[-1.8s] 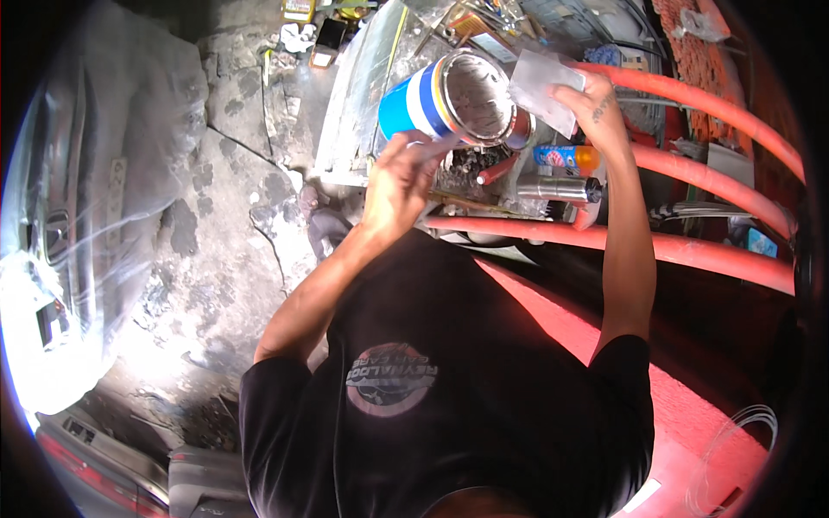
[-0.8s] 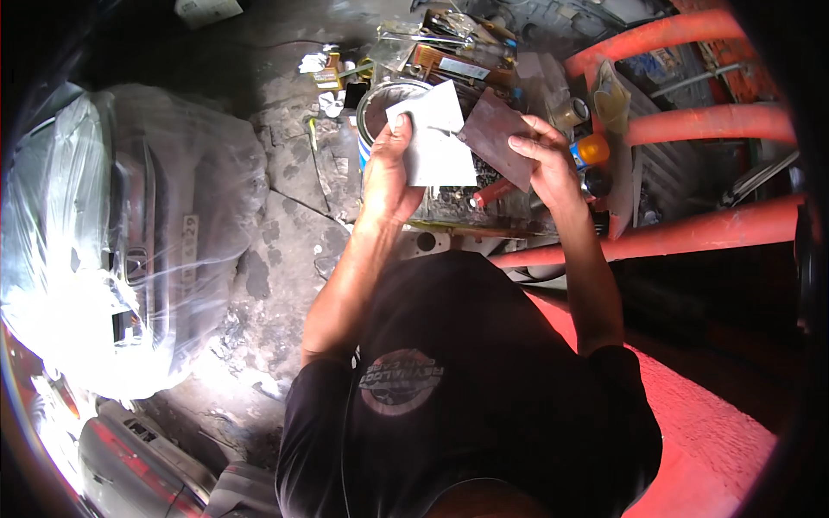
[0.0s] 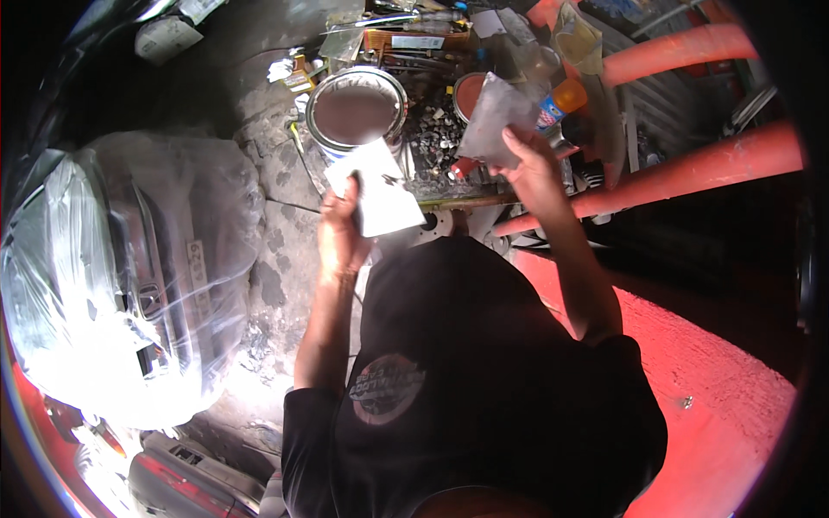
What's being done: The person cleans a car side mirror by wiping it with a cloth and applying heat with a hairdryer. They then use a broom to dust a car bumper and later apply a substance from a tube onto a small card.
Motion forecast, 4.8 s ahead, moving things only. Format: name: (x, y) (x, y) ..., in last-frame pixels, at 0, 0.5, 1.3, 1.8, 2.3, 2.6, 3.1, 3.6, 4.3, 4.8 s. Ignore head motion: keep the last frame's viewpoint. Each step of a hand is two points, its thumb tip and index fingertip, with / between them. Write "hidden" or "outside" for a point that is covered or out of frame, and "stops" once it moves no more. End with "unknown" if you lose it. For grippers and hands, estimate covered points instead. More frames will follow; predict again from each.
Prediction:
metal spreader card with a dab of filler: (376, 189) (378, 206) (339, 199) (351, 196) (361, 191) (363, 188) (369, 189) stops
plain metal spreader card: (499, 120) (322, 161) stops
red hardener tube: (464, 167) (464, 167) (477, 168) (480, 183) (455, 171) (440, 168) (440, 165) (432, 164) (413, 158) (410, 157)
left hand: (349, 180)/(361, 165) (349, 208)/(361, 190) (308, 202)/(323, 186) (321, 200)/(337, 185) (336, 181)/(355, 168) (338, 177)/(358, 168) (345, 173)/(367, 165) stops
right hand: (505, 137)/(498, 119) (479, 155)/(488, 150) (472, 161)/(477, 141) (469, 154)/(457, 145) (438, 159)/(435, 157) (422, 161)/(425, 157) (418, 160)/(427, 158) (414, 159)/(424, 158) (416, 163)/(418, 161) (423, 158)/(426, 157)

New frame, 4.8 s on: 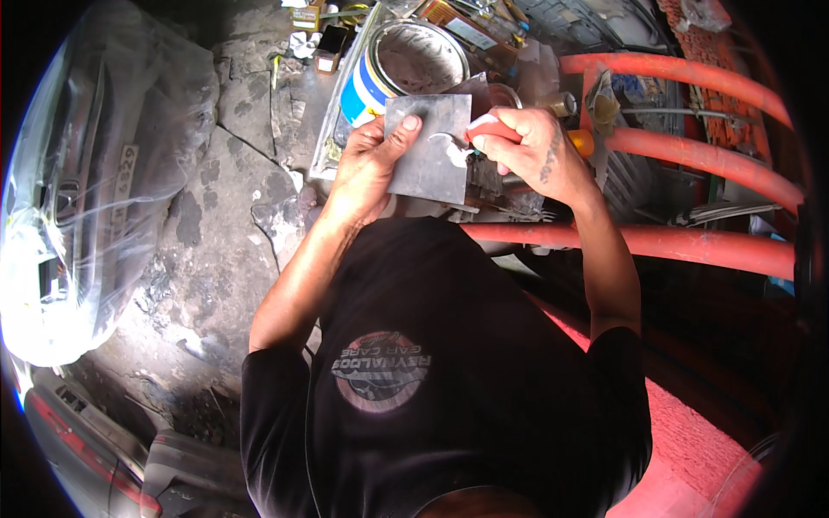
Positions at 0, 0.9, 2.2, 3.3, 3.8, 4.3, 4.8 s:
metal spreader card with a dab of filler: (429, 146) (344, 128) (351, 318) (170, 473) (122, 474) (100, 473) (84, 464)
plain metal spreader card: (478, 92) (478, 92) (373, 293) (140, 473) (108, 482) (91, 483) hidden
red hardener tube: (496, 135) (520, 142) (489, 211) hidden hidden hidden hidden
left hand: (416, 120)/(431, 121) (313, 111)/(333, 103) (328, 323)/(335, 306) (170, 481)/(166, 472) (119, 480)/(121, 473) (99, 477)/(100, 473) (85, 470)/(84, 465)
right hand: (487, 140)/(483, 140) (507, 140)/(500, 140) (363, 255)/(346, 254) (142, 453)/(140, 455) (108, 461)/(109, 468) (93, 467)/(96, 478) (73, 464)/(73, 469)

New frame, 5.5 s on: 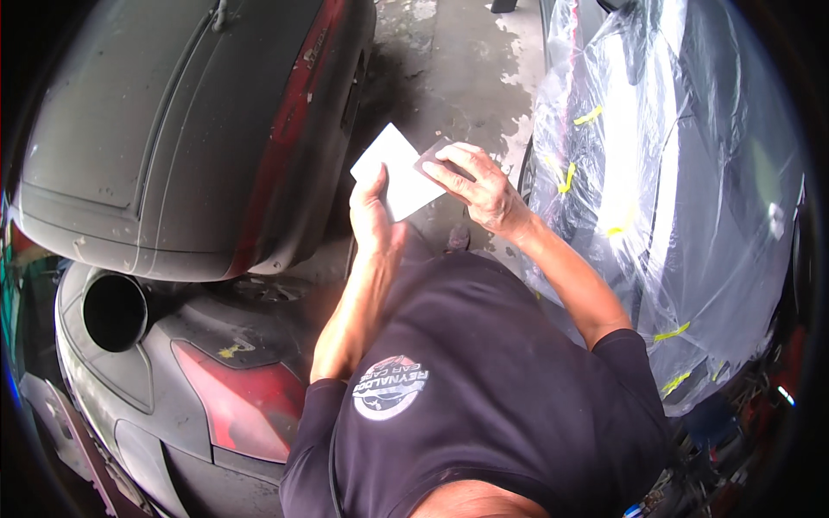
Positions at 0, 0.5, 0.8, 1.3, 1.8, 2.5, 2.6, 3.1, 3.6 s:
metal spreader card with a dab of filler: (398, 172) (404, 73) (380, 21) outside outside outside outside outside outside
plain metal spreader card: (438, 163) (469, 80) (430, 47) outside outside outside outside outside outside
left hand: (379, 164)/(384, 156) (393, 63)/(392, 63) (381, 12)/(380, 14) outside outside outside outside outside outside
right hand: (451, 184)/(431, 166) (484, 95)/(473, 72) (436, 47)/(433, 49) outside outside outside outside outside outside

